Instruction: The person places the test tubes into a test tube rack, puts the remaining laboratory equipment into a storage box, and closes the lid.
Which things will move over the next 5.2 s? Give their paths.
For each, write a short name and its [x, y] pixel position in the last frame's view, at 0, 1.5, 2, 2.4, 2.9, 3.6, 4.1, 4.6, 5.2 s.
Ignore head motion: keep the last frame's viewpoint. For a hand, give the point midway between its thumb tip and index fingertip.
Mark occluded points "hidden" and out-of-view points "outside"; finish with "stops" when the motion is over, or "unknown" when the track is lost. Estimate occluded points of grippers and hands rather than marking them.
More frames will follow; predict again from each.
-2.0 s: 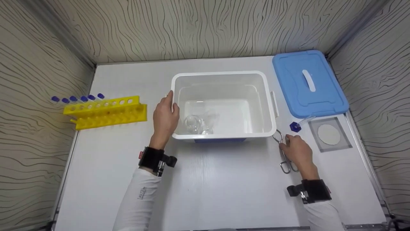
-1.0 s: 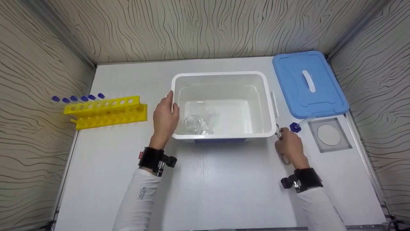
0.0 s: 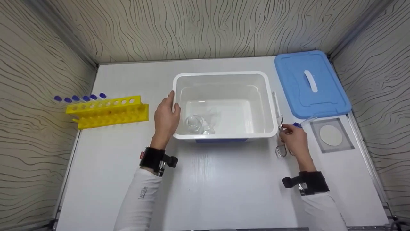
metal crucible tongs: [282, 133] [282, 84] [258, 89] [245, 100] [245, 111] [245, 123] [241, 127] [231, 128] [230, 127]
right hand: [287, 134] [287, 90] [263, 94] [253, 105] [249, 115] [248, 124] [248, 128] [248, 127] [259, 105]

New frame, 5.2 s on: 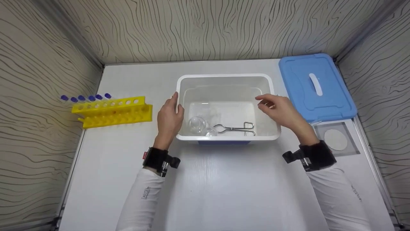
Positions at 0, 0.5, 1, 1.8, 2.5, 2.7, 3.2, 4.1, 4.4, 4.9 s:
small glass graduated cylinder with blue base: [314, 123] [314, 123] [314, 123] [314, 123] [309, 127] [310, 124] [314, 109] [286, 85] [274, 87] [257, 96]
right hand: [262, 108] [303, 99] [316, 114] [316, 125] [316, 129] [317, 126] [324, 111] [296, 87] [282, 90] [264, 99]

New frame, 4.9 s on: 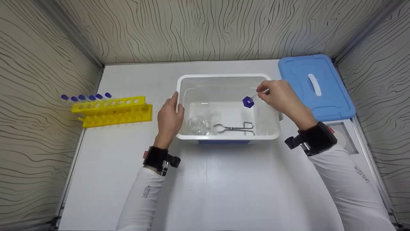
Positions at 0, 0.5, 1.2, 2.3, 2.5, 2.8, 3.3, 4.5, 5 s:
small glass graduated cylinder with blue base: [257, 95] [253, 103] [251, 108] stops
square wire gauze with white center: [339, 139] [339, 139] [339, 139] [339, 139] [339, 139] [339, 139] [339, 139] [332, 138] [318, 139]
right hand: [263, 99] [260, 106] [258, 110] [256, 101] [260, 95] [279, 91] [322, 99] [324, 140] [310, 142]

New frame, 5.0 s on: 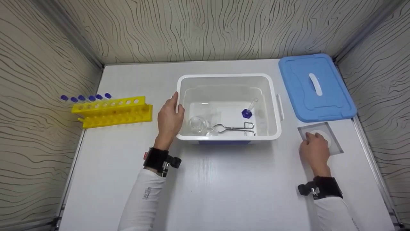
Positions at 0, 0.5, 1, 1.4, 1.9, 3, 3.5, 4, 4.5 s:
square wire gauze with white center: [320, 139] [307, 141] [305, 142] [305, 142] [305, 142] [305, 143] [307, 138] [313, 123] [314, 102]
right hand: [311, 142] [300, 143] [318, 135] [314, 138] [312, 142] [318, 142] [325, 133] [330, 118] [335, 96]

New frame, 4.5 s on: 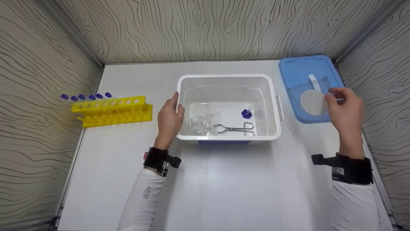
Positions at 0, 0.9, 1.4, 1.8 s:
square wire gauze with white center: [314, 103] [280, 88] [251, 96] [240, 104]
right hand: [335, 97] [301, 84] [265, 93] [249, 100]

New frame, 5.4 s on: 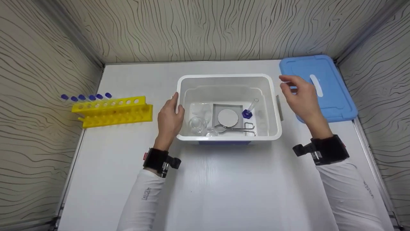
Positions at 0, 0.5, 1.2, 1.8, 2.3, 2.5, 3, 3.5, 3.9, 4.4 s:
blue box lid with white handle: [317, 88] [317, 88] [317, 88] [316, 91] [313, 102] [312, 106] [311, 110] [312, 109] [310, 113] [310, 120]
right hand: [285, 86] [307, 98] [306, 114] [303, 126] [297, 137] [295, 140] [302, 129] [301, 126] [301, 131] [301, 138]

